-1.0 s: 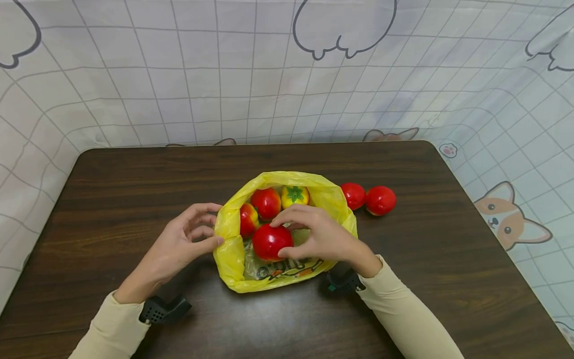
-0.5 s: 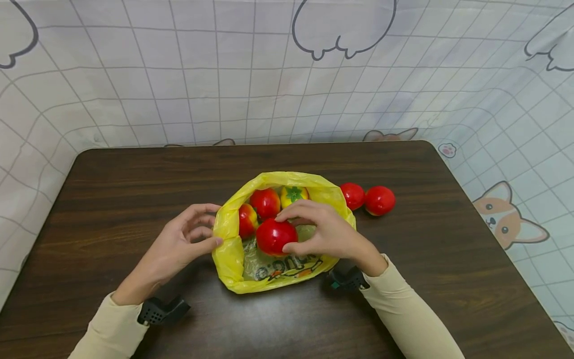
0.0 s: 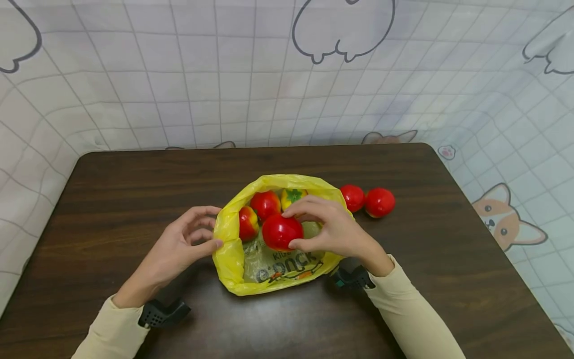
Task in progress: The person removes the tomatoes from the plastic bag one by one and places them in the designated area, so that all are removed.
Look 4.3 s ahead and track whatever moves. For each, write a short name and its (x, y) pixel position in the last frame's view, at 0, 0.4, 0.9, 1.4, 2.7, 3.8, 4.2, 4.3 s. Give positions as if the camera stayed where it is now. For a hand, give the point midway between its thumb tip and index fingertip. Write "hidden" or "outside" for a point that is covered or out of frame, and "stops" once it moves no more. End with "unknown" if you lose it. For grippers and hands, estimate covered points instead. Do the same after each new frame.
red tomato with yellow patch: (282, 232) (298, 225) (320, 218) (338, 214) (386, 205) (413, 183) stops
right hand: (287, 230) (303, 223) (326, 217) (343, 213) (392, 206) (419, 182) stops

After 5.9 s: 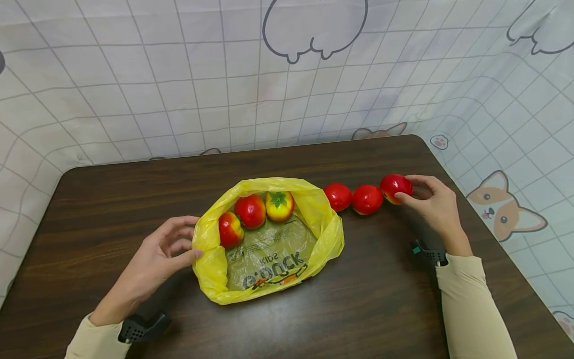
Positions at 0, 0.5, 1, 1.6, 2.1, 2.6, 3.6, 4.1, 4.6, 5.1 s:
right hand: (396, 185) (394, 187) (395, 188) (412, 173) (377, 181) (338, 193) (291, 206) (278, 208) (274, 209) (277, 204)

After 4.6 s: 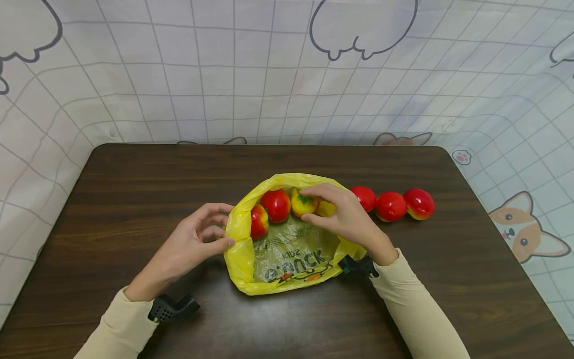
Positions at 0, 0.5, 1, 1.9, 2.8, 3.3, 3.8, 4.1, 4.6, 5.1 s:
yellow tomato with green stem: (305, 202) (305, 201) (305, 201) (304, 200) (304, 207) (305, 210) (306, 211) (309, 208) (316, 206) (333, 203)
right hand: (301, 205) (303, 201) (304, 200) (305, 200) (306, 206) (305, 209) (306, 211) (310, 209) (318, 207) (335, 204)

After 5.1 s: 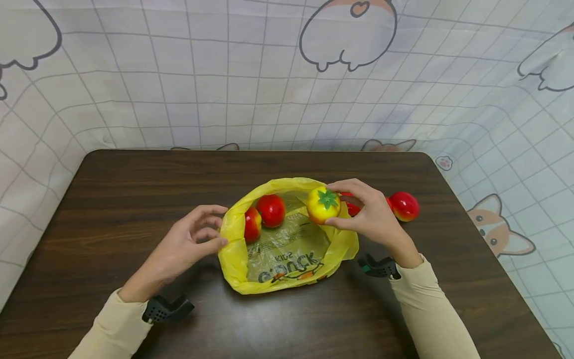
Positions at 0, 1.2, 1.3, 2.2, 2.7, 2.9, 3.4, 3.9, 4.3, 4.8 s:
yellow tomato with green stem: (323, 204) (367, 211) (369, 212) (373, 225) (370, 229) (369, 229) (368, 230) (372, 235) stops
right hand: (325, 205) (366, 213) (367, 214) (370, 226) (366, 229) (365, 229) (366, 229) (376, 224) (370, 215) (341, 204)

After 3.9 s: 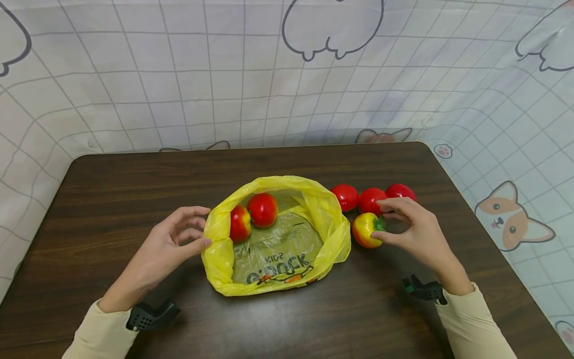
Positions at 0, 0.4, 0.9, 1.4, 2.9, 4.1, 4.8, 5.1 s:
right hand: (371, 219) (364, 210) (331, 200) (300, 195) (270, 209) (265, 212) stops

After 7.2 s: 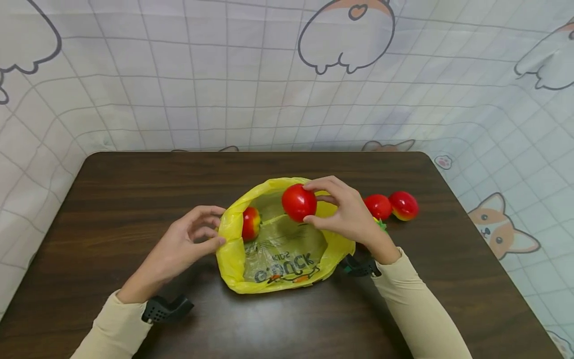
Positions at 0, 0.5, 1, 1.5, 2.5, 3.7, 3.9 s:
red tomato: (299, 202) (327, 199) (355, 199) (378, 203) (406, 216) (402, 231) (402, 231)
right hand: (303, 204) (332, 201) (359, 202) (380, 205) (407, 217) (402, 231) (400, 232)

